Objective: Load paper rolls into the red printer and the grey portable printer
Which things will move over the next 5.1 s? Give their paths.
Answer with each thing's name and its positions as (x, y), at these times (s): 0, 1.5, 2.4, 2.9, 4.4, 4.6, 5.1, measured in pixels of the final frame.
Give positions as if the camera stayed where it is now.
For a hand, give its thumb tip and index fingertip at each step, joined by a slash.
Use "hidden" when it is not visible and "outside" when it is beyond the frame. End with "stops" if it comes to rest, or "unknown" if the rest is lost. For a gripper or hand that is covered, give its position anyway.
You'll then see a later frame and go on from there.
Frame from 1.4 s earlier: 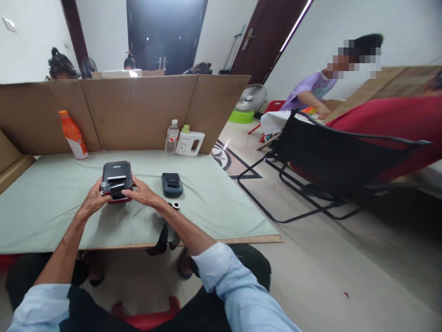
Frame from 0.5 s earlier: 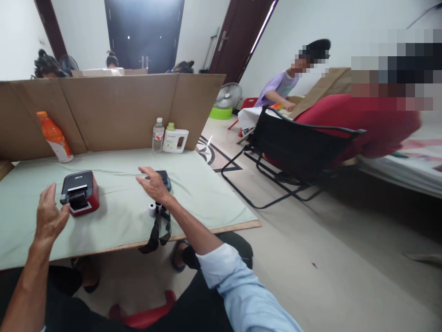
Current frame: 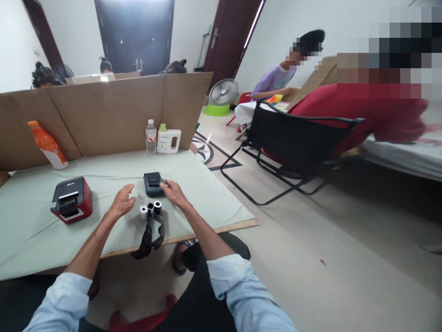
grey portable printer: (153, 184) (121, 192) (132, 183) stops
white paper roll with long black tail: (144, 211) (144, 211) (145, 211) (132, 208) (139, 202) (140, 203) (135, 206)
right hand: (160, 184)/(161, 188) (132, 193)/(134, 196) (148, 193)/(145, 201) (149, 192)/(146, 201) (144, 196)/(135, 199) (143, 199)/(133, 197) (140, 205)/(136, 214)

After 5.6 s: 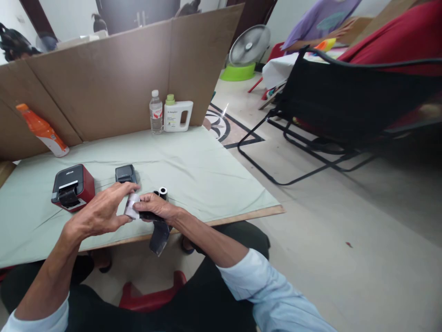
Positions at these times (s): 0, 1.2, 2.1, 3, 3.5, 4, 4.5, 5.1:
white paper roll with long black tail: (133, 206) (135, 205) (137, 204) (139, 205) (138, 206) (137, 209) (137, 207) (135, 192)
left hand: (129, 216)/(140, 190) (136, 216)/(144, 189) (141, 215)/(145, 188) (145, 219)/(146, 188) (140, 219)/(143, 192) (138, 221)/(142, 197) (142, 221)/(139, 195) (132, 202)/(133, 191)
right hand: (132, 204)/(136, 211) (136, 203)/(139, 210) (137, 203)/(141, 208) (140, 204)/(141, 210) (137, 206)/(142, 211) (136, 210)/(140, 214) (137, 207)/(140, 212) (141, 190)/(139, 205)

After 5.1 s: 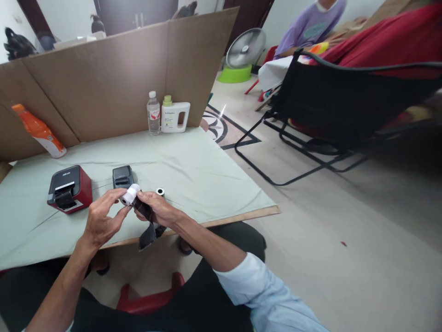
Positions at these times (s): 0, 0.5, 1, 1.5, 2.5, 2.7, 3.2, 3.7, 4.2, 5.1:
white paper roll with long black tail: (131, 195) (125, 194) (130, 210) (135, 209) stops
left hand: (128, 204)/(130, 194) (116, 203)/(125, 193) (122, 212)/(131, 208) (130, 213)/(141, 200) (127, 185)/(115, 172) (126, 189)/(115, 172) (124, 195)/(118, 166) (125, 190)/(119, 172) (122, 183)/(121, 175) (120, 185)/(123, 184)
right hand: (137, 192)/(135, 207) (135, 199)/(135, 209) (149, 184)/(153, 194) (162, 157)/(162, 164) (160, 169)/(156, 171) (158, 174)/(155, 176) (137, 181)/(134, 179) (137, 181)/(136, 184) (138, 184)/(136, 186) (128, 186)/(120, 177)

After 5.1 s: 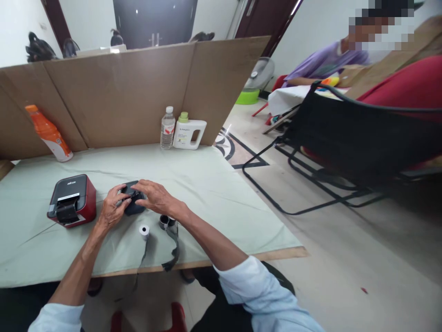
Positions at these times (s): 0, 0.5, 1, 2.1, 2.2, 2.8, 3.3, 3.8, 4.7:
left hand: (128, 199)/(131, 198) (134, 211)/(127, 187) (132, 215)/(126, 186) (129, 215)/(125, 185) (129, 215)/(125, 185) (128, 209)/(124, 190) (120, 197)/(123, 202) (120, 196)/(128, 193) (120, 198)/(125, 197)
right hand: (137, 202)/(129, 191) (141, 203)/(136, 192) (139, 206)/(134, 191) (132, 200)/(131, 202) (132, 200)/(131, 202) (135, 201)/(132, 203) (137, 201)/(137, 197) stops

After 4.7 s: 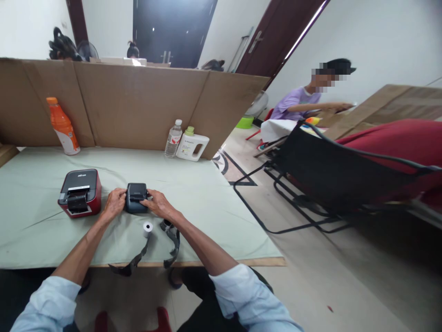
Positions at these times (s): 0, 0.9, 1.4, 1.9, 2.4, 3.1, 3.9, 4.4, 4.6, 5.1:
small paper roll with short grey tail: hidden hidden hidden hidden hidden hidden hidden (139, 184) (141, 182) (188, 202)
right hand: (142, 201)/(143, 199) (137, 201)/(142, 197) (138, 201)/(143, 196) (137, 202)/(141, 196) (139, 201)/(142, 188) (141, 195)/(139, 197) (145, 187)/(141, 186) (144, 178)/(140, 180) (150, 174)/(147, 176) (201, 207)/(199, 209)

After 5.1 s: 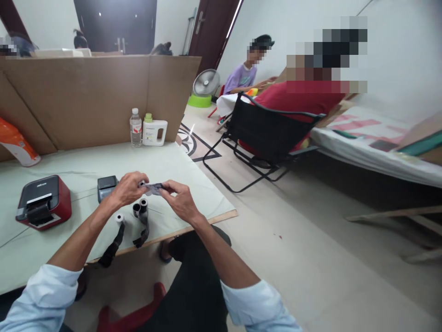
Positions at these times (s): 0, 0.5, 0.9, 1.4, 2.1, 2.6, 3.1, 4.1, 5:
white paper roll with long black tail: (119, 219) hidden hidden hidden (118, 219) (111, 201) (112, 195) (110, 196) (108, 203)
small paper roll with short grey tail: (148, 188) (158, 205) (154, 201) (145, 205) (144, 212) (144, 212) (144, 212) hidden hidden
left hand: (146, 187)/(149, 186) (149, 204)/(159, 199) (143, 205)/(152, 198) (138, 207)/(146, 199) (116, 222)/(124, 218) (106, 206)/(107, 199) (108, 203)/(110, 194) (107, 205)/(110, 193) (111, 216)/(112, 184)
right hand: (159, 190)/(158, 192) (164, 218)/(161, 211) (155, 209)/(151, 202) (146, 212)/(143, 208) (147, 208)/(145, 199) (117, 204)/(116, 197) (113, 199)/(115, 196) (113, 196)/(110, 194) (109, 199)/(111, 205)

